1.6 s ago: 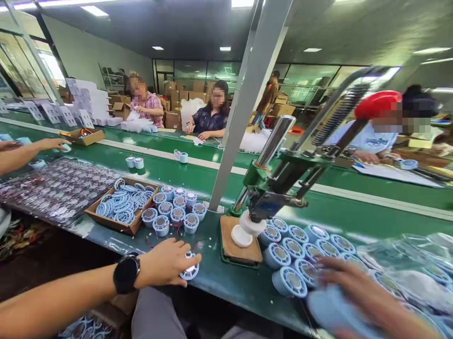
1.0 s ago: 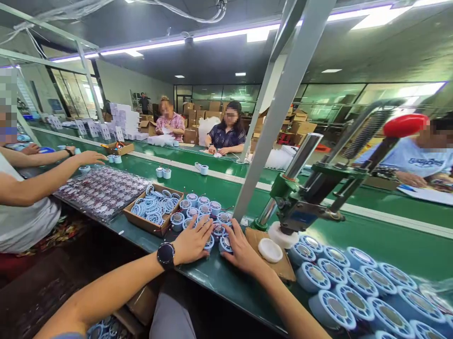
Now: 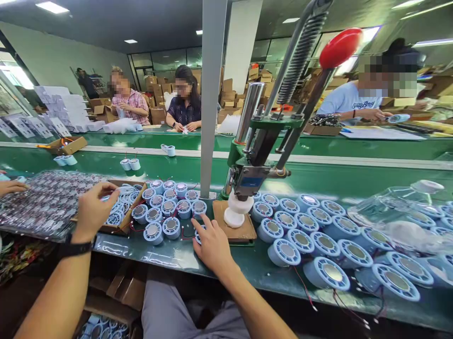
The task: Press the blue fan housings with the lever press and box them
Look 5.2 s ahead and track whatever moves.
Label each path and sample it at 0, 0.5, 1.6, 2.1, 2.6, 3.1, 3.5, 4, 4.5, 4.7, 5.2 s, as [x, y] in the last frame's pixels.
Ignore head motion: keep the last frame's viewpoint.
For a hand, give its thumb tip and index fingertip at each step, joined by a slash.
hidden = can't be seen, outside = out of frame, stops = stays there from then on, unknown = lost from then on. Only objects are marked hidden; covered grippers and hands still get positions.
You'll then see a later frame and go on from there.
blue fan housing: [200, 234] [225, 258] [218, 256] [216, 255] [218, 206] [236, 215] [235, 210] [210, 238] [191, 227] stops
blue fan housing: [199, 209] [199, 209] [199, 209] [199, 209] [199, 209] [199, 209] [199, 209] [199, 209] [200, 203] [205, 199] [226, 260]
blue plastic ring cover: [108, 197] [199, 250] [201, 237] [216, 251] [219, 203] [216, 214] [213, 223] [210, 235] [191, 224] stops
press lever with red knob: [311, 102] [311, 102] [311, 102] [311, 102] [306, 105] [319, 108] [332, 227] [308, 108] stops
left hand: [117, 191]/[117, 192] [189, 258]/[194, 258] [205, 246]/[198, 225] [217, 259]/[212, 235] [228, 211]/[222, 199] [244, 220]/[238, 200] [243, 221]/[221, 192] [212, 244]/[210, 222] [135, 216]/[144, 206] [121, 203]/[120, 203] [125, 193]/[125, 194]
right hand: [196, 238]/[191, 220] [229, 269]/[216, 254] [217, 261]/[220, 240] [219, 262]/[214, 238] outside/[316, 58] outside/[325, 66] [380, 258]/[326, 228] [339, 107]/[341, 68] [198, 206]/[197, 193] [202, 203]/[200, 189] [229, 272]/[216, 259]

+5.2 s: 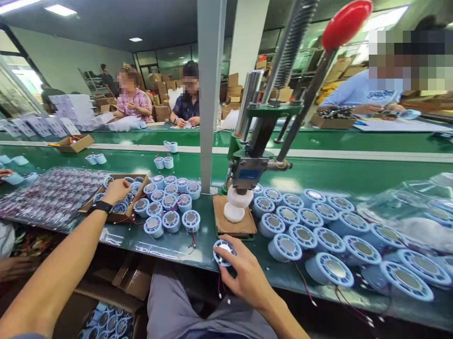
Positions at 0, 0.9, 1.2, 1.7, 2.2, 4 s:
blue fan housing: [224, 252] [247, 256] [245, 255] [226, 254] [219, 251] [235, 208]
blue plastic ring cover: hidden [215, 249] [212, 245] [224, 251] [219, 249] hidden
press lever with red knob: [311, 89] [311, 89] [311, 89] [311, 89] [311, 89] [380, 143]
left hand: [128, 187]/[127, 188] [214, 253]/[215, 230] [214, 251]/[210, 225] [220, 260]/[218, 225] [216, 258]/[215, 223] [243, 212]/[226, 184]
right hand: [226, 264]/[214, 251] [242, 261]/[240, 243] [241, 261]/[241, 242] [231, 263]/[230, 237] [223, 262]/[231, 228] unknown

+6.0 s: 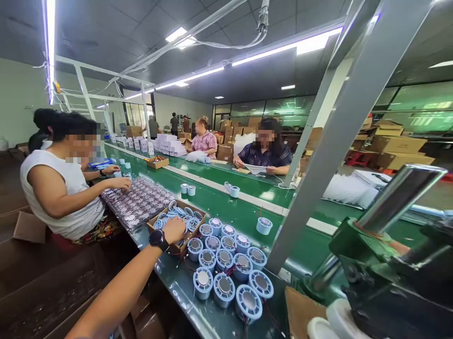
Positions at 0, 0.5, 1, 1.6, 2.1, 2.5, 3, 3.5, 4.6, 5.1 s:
blue plastic ring cover: hidden hidden [179, 219] outside outside outside outside outside hidden hidden
left hand: [184, 236]/[182, 232] [183, 237]/[182, 231] [183, 223]/[181, 223] outside outside outside outside outside outside/[369, 338] outside/[328, 298]

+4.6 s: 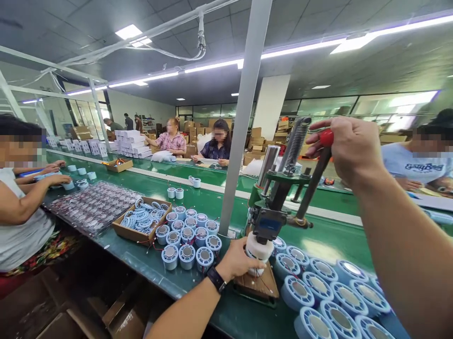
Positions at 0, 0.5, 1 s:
left hand: [269, 270]/[265, 249] [263, 274]/[249, 237] [259, 277]/[248, 242]

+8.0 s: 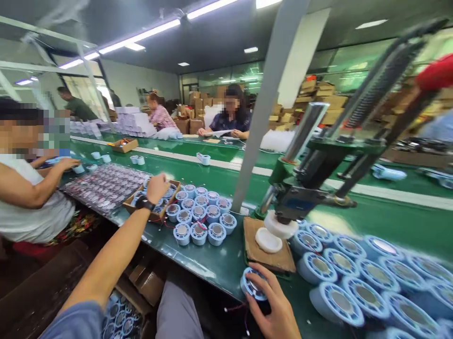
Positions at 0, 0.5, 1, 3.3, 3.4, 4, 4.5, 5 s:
blue fan housing: [217, 234] [217, 234] [217, 234] [217, 234] [217, 234] [217, 234] [217, 231] [232, 269]
blue fan housing: [254, 283] [275, 287] [279, 286] [274, 237] [272, 241] [238, 247] hidden hidden
blue plastic ring cover: [217, 231] [217, 231] [217, 231] [217, 231] [217, 231] [217, 231] [217, 228] [232, 267]
blue plastic ring cover: [168, 178] [238, 267] [242, 263] hidden [274, 237] [238, 243] hidden hidden
press lever with red knob: [393, 130] [393, 130] [393, 130] [395, 141] [375, 144] [396, 132] stops
left hand: [171, 185]/[169, 186] [223, 274]/[235, 264] [235, 275]/[235, 244] [282, 250]/[262, 213] [278, 255]/[263, 220] [193, 228]/[201, 219] [160, 199]/[157, 201] [202, 273]/[211, 277]
right hand: [250, 291]/[246, 277] [273, 302]/[262, 282] [274, 302]/[264, 281] outside/[388, 84] [450, 44]/[385, 82] [262, 245]/[253, 229] [221, 239]/[217, 227] [233, 276]/[227, 262]

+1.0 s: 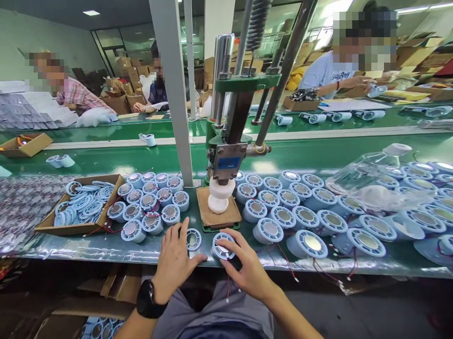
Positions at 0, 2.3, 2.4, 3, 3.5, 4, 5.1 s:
blue fan housing: [171, 216] [171, 216] [171, 216] [171, 216] [170, 216] [190, 246] [225, 246]
blue fan housing: [224, 247] [214, 204] [212, 209] [176, 233] hidden hidden hidden
blue plastic ring cover: [170, 213] [170, 213] [170, 213] [170, 213] [169, 213] [189, 244] [225, 244]
blue plastic ring cover: [192, 240] hidden [212, 205] [175, 229] hidden hidden hidden
blue plastic ring cover: hidden hidden hidden hidden hidden [167, 261] [188, 244]
press lever with red knob: [287, 66] [283, 77] [270, 84] [281, 64] stops
left hand: [195, 249]/[189, 221] [225, 210]/[205, 183] [222, 216]/[206, 189] [135, 228]/[144, 213] [90, 209]/[87, 212] [156, 269]/[166, 268] [193, 251]/[183, 235]
right hand: [226, 257]/[216, 244] outside/[270, 1] outside [198, 220]/[187, 208] [174, 223]/[167, 213] [189, 254]/[181, 244] [223, 253]/[226, 233]

